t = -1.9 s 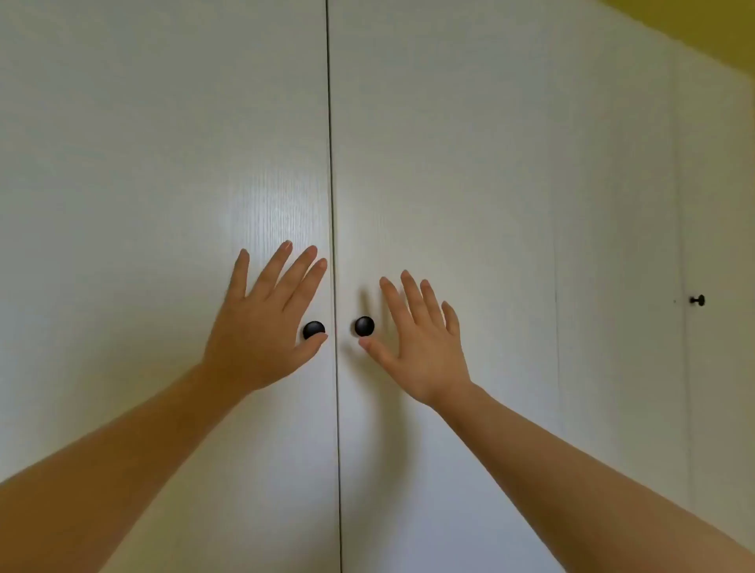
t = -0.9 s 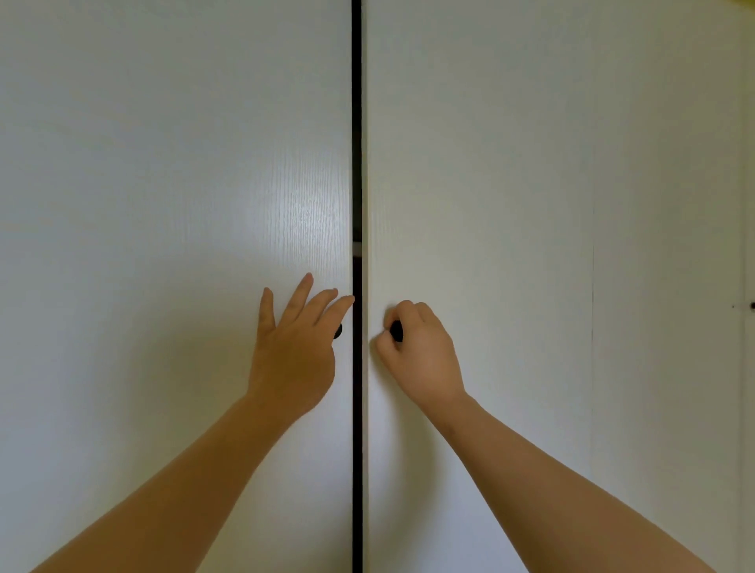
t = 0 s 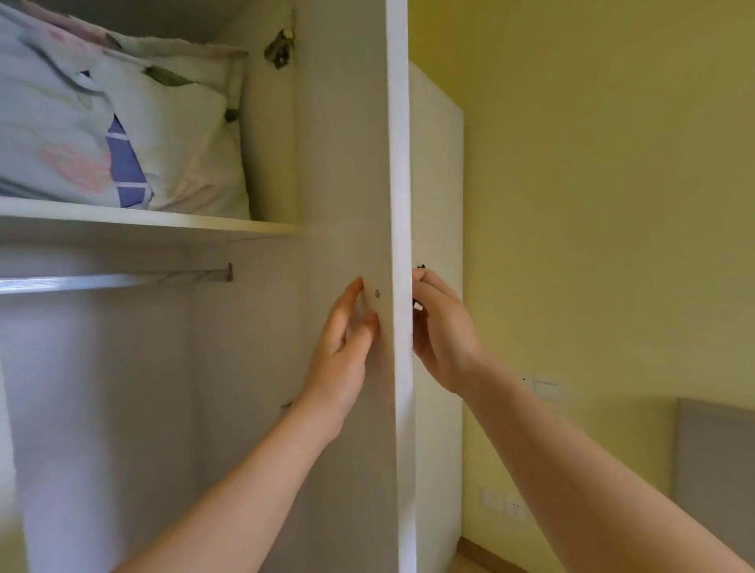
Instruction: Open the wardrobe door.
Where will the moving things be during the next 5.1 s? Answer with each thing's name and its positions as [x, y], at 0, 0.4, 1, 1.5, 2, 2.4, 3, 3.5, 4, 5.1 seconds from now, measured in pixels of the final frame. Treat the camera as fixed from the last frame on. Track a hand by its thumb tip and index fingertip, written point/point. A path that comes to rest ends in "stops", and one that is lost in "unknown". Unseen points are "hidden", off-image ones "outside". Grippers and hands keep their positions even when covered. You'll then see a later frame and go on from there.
white wardrobe door with black knob: [354, 289] [394, 284] [408, 277] [251, 77] stops
white wardrobe door with black knob: [7, 496] [7, 496] [7, 496] [7, 496] [7, 496] outside outside hidden hidden hidden
left hand: [373, 303]/[365, 269] [465, 306]/[427, 269] [500, 324]/[457, 280] [357, 320]/[354, 298] [50, 316]/[56, 295] outside outside unknown
right hand: [396, 286]/[388, 292] [473, 279]/[450, 277] [500, 284]/[478, 284] [415, 280]/[411, 259] [152, 314]/[125, 303] [64, 326]/[43, 322] outside unknown

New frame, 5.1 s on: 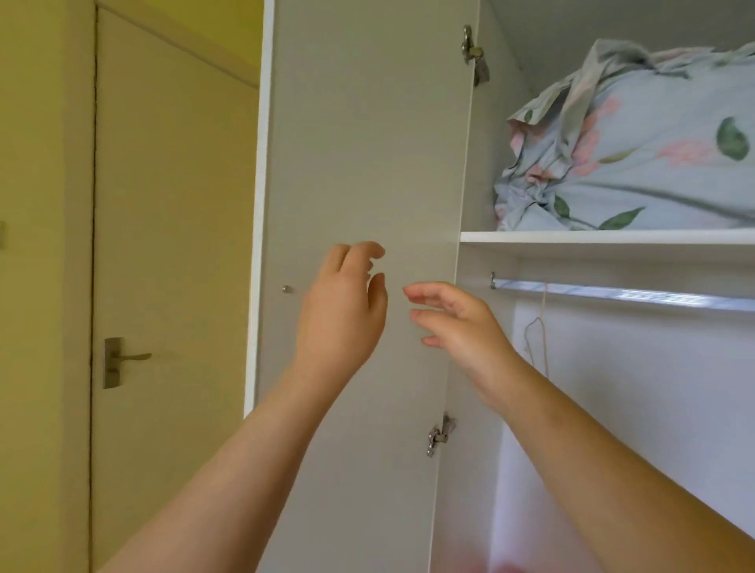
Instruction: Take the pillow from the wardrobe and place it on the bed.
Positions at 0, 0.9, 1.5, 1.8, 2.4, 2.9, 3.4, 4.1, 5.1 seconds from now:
pale blue floral pillow: [655, 142] [655, 142] outside outside outside outside outside outside outside
left hand: [371, 268]/[378, 241] [689, 180]/[693, 158] [713, 166]/[723, 162] [717, 164]/[713, 167] [745, 180]/[740, 185] [703, 154]/[722, 134] [744, 89]/[743, 85] [724, 135]/outside [745, 149]/[692, 161]
right hand: [407, 308]/[398, 286] outside outside outside outside outside outside outside outside

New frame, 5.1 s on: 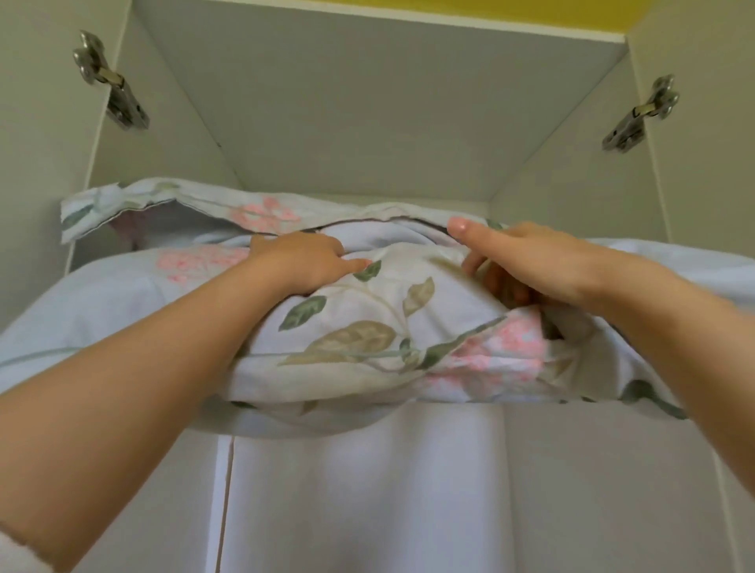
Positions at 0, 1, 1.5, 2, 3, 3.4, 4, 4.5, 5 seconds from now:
pale blue floral pillow: [377, 337] [388, 366] [427, 376] [449, 382] [460, 409] [469, 478] [477, 539] [466, 519] outside
pale blue floral pillow: [319, 219] [351, 222] [375, 213] [388, 215] [392, 242] [392, 242] [362, 277] [374, 285] [373, 291]
left hand: [373, 258]/[341, 264] [372, 264]/[351, 227] [376, 253]/[344, 222] [407, 257]/[393, 227] [444, 422]/[420, 322] [406, 478]/[409, 453] [404, 348]/[381, 283] [395, 318]/[355, 320] outside/[416, 472]
right hand: [441, 212]/[449, 274] [382, 315]/[421, 308] [444, 343]/[480, 335] [468, 386]/[445, 352] [488, 394]/[466, 364] [515, 493]/[477, 445] [540, 467]/[509, 428] [520, 453]/[493, 423] [521, 536]/[484, 487]

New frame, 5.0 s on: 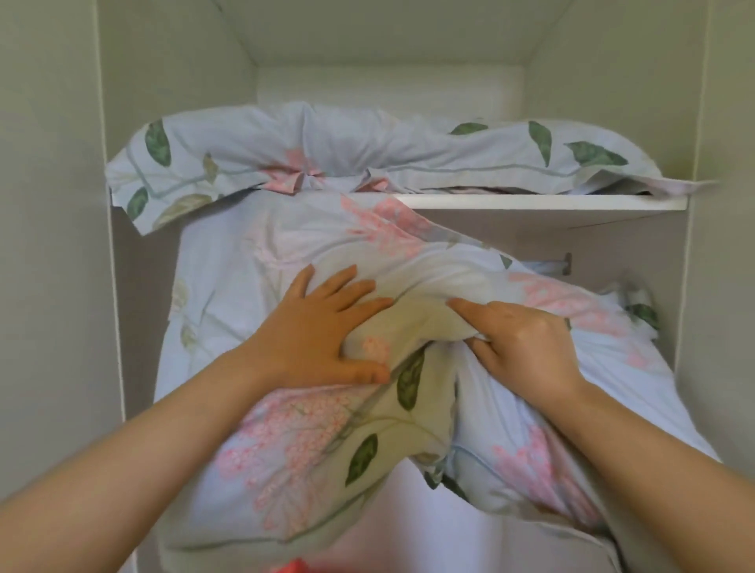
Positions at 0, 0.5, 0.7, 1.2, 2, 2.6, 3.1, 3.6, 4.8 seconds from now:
pale blue floral pillow: [401, 360] [388, 456] [412, 528] outside outside hidden hidden hidden hidden
left hand: [386, 372]/[396, 292] [354, 451]/[359, 453] [373, 482]/[372, 487] [455, 505]/[454, 489] outside unknown
right hand: [469, 330]/[450, 304] [451, 444]/[434, 423] [456, 468]/[446, 456] [510, 532]/[506, 518] outside unknown

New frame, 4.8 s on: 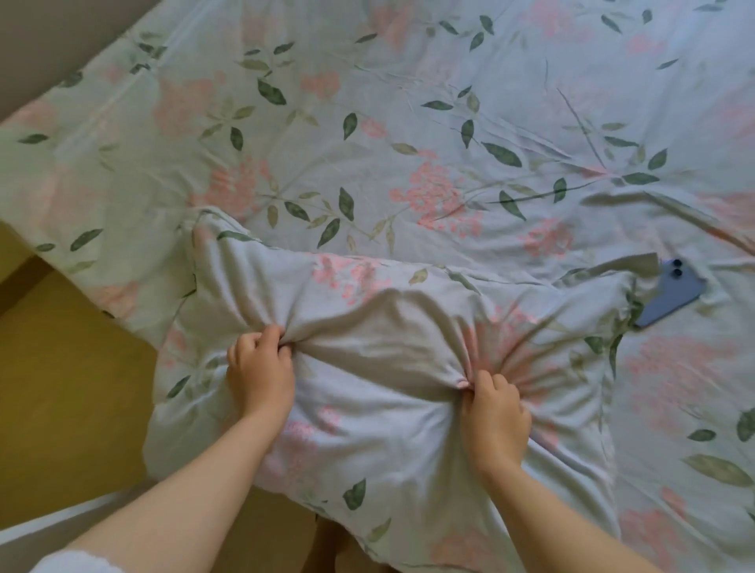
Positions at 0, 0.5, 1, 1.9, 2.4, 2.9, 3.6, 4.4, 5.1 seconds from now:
pale blue floral pillow: [383, 396] [331, 304] [157, 188] [96, 108] [137, 50] [153, 84] [139, 93] [129, 79] [125, 104]
left hand: [277, 348]/[276, 335] [136, 208]/[143, 214] outside outside outside [22, 78]/outside outside outside outside
right hand: [474, 392]/[474, 391] [426, 226]/[421, 230] outside/[175, 21] outside outside [112, 44]/[140, 32] [98, 76]/[129, 65] [60, 53]/[127, 62] [81, 149]/[127, 183]

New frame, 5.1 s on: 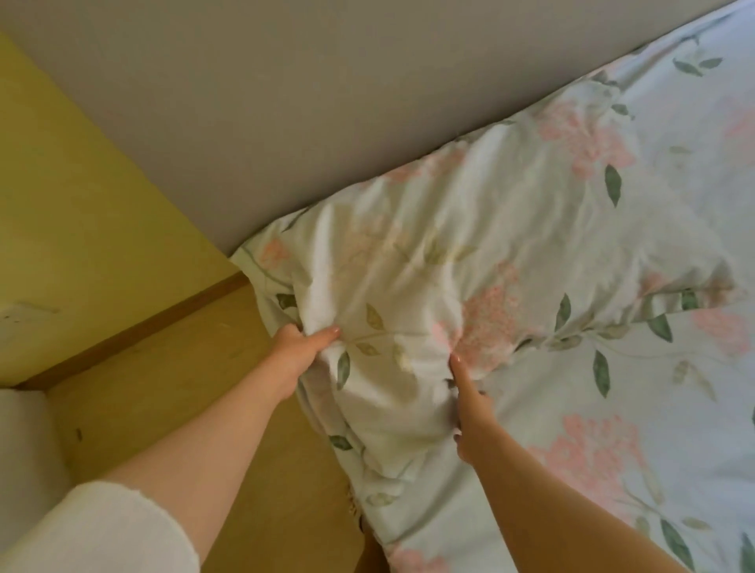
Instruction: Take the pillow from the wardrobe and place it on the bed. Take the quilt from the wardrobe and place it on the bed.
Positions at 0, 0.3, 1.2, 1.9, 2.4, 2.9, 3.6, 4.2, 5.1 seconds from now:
pale blue floral pillow: [472, 260] [473, 255] [492, 280] [559, 329] [559, 329] [559, 329] hidden hidden hidden
left hand: [342, 322]/[328, 321] [348, 359]/[335, 357] [374, 462]/[372, 472] unknown
right hand: [446, 355]/[453, 383] [412, 426]/[414, 431] [466, 511]/[460, 510] unknown

